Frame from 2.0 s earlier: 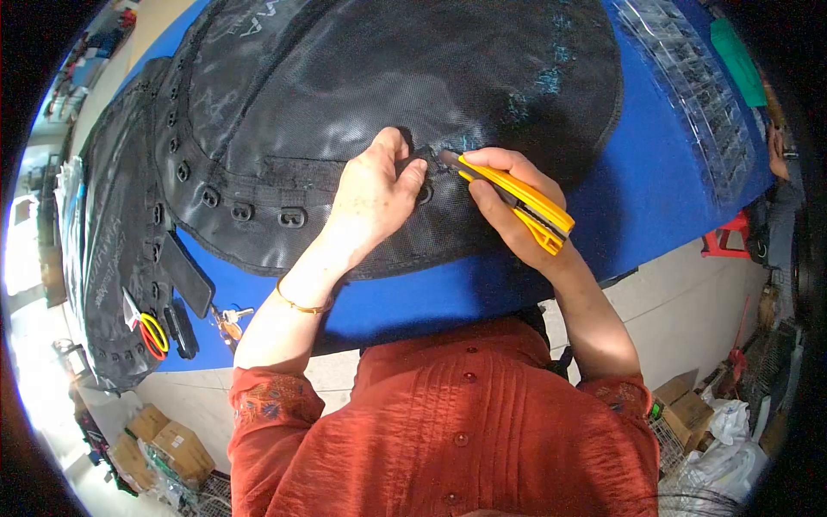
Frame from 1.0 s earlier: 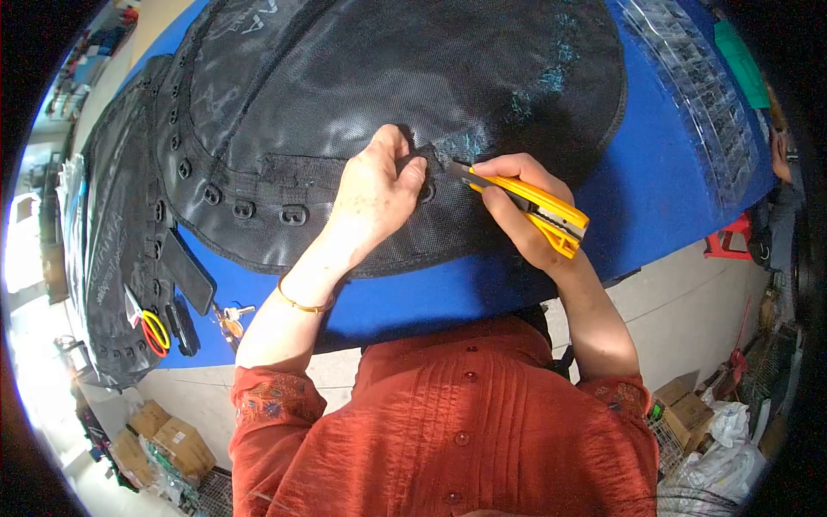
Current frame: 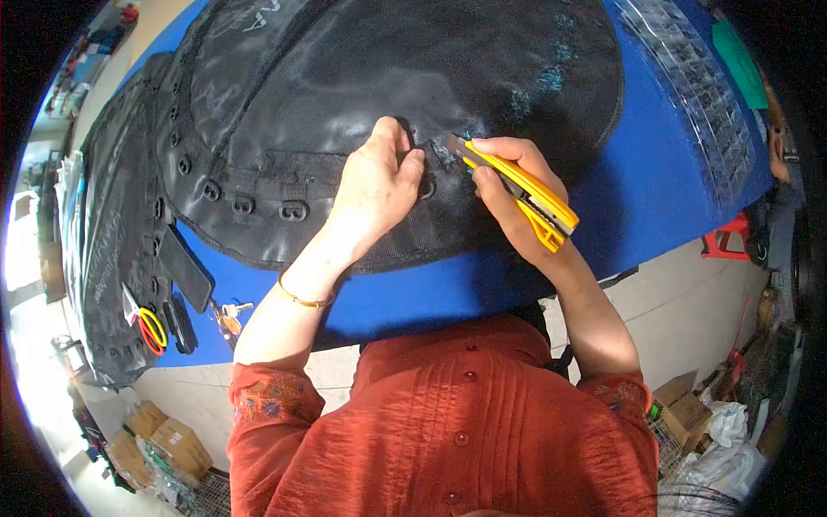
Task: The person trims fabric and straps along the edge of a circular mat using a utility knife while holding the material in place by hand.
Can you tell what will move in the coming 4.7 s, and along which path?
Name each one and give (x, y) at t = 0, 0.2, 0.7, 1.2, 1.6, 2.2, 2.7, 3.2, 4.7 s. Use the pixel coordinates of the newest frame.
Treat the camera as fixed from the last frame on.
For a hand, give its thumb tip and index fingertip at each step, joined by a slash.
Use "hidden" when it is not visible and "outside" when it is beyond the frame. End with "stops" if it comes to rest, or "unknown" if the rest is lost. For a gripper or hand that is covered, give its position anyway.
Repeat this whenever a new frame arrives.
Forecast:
right hand: (481, 173)/(483, 149) (475, 173)/(476, 148) (474, 171)/(476, 144) (478, 172)/(478, 149) (489, 179)/(484, 163) (490, 183)/(486, 169) (475, 169)/(476, 145) stops

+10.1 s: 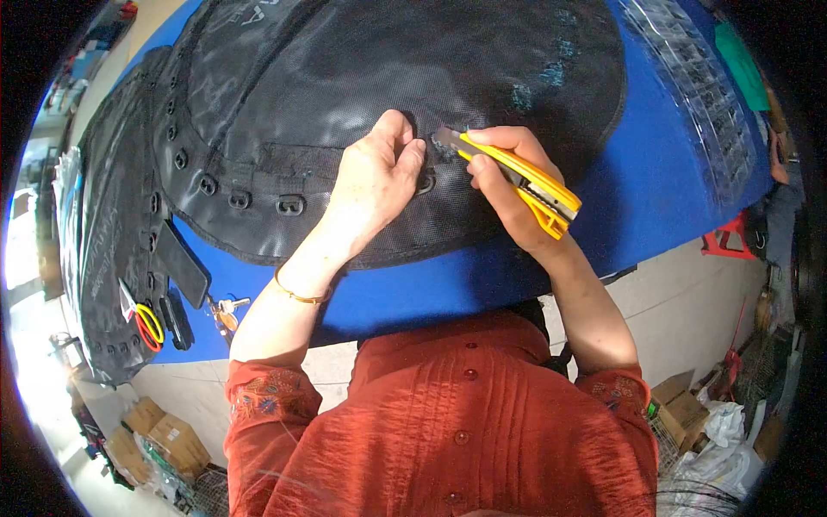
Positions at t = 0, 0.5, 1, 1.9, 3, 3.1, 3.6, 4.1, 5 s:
left hand: (421, 144)/(405, 147) (415, 144)/(402, 145) (416, 145)/(402, 146) (417, 144)/(403, 146) (414, 143)/(397, 148) (412, 145)/(395, 150) (411, 145)/(395, 152) (411, 143)/(397, 152) (415, 142)/(393, 166)

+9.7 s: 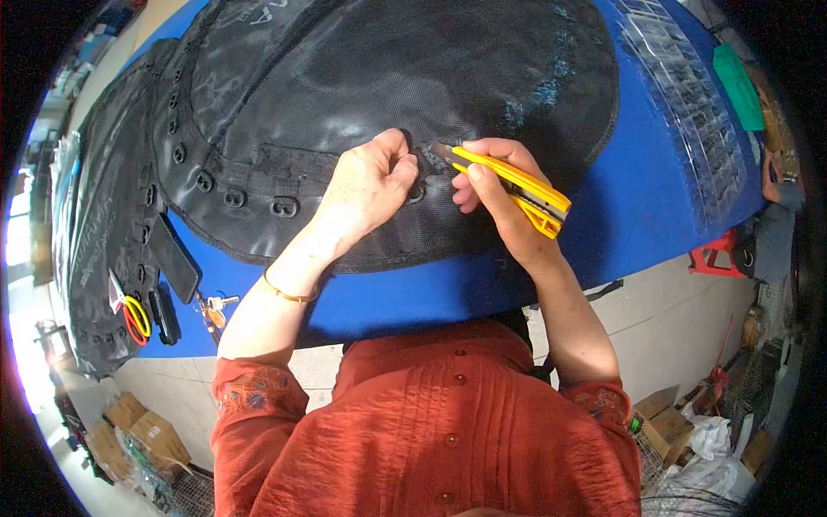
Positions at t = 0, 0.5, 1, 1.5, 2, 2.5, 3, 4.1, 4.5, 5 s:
right hand: (474, 167)/(470, 148) (467, 165)/(461, 147) (469, 163)/(462, 146) (475, 163)/(465, 149) (483, 170)/(471, 157) (491, 180)/(480, 168) (479, 160)/(469, 144) (469, 162)/(463, 147) (473, 165)/(468, 151) (477, 176)/(470, 162)

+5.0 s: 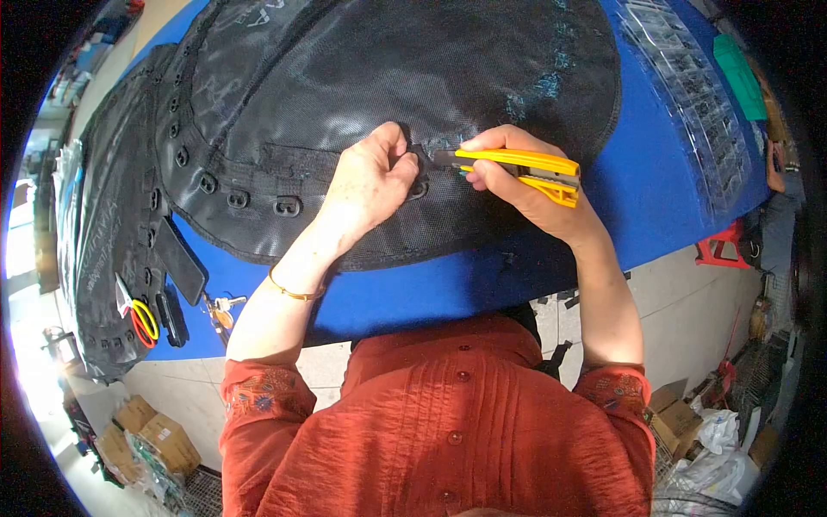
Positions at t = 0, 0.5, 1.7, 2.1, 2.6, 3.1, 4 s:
yellow utility knife: (513, 168) (552, 161) (489, 165) stops
right hand: (481, 169)/(474, 156) (517, 152)/(508, 137) unknown

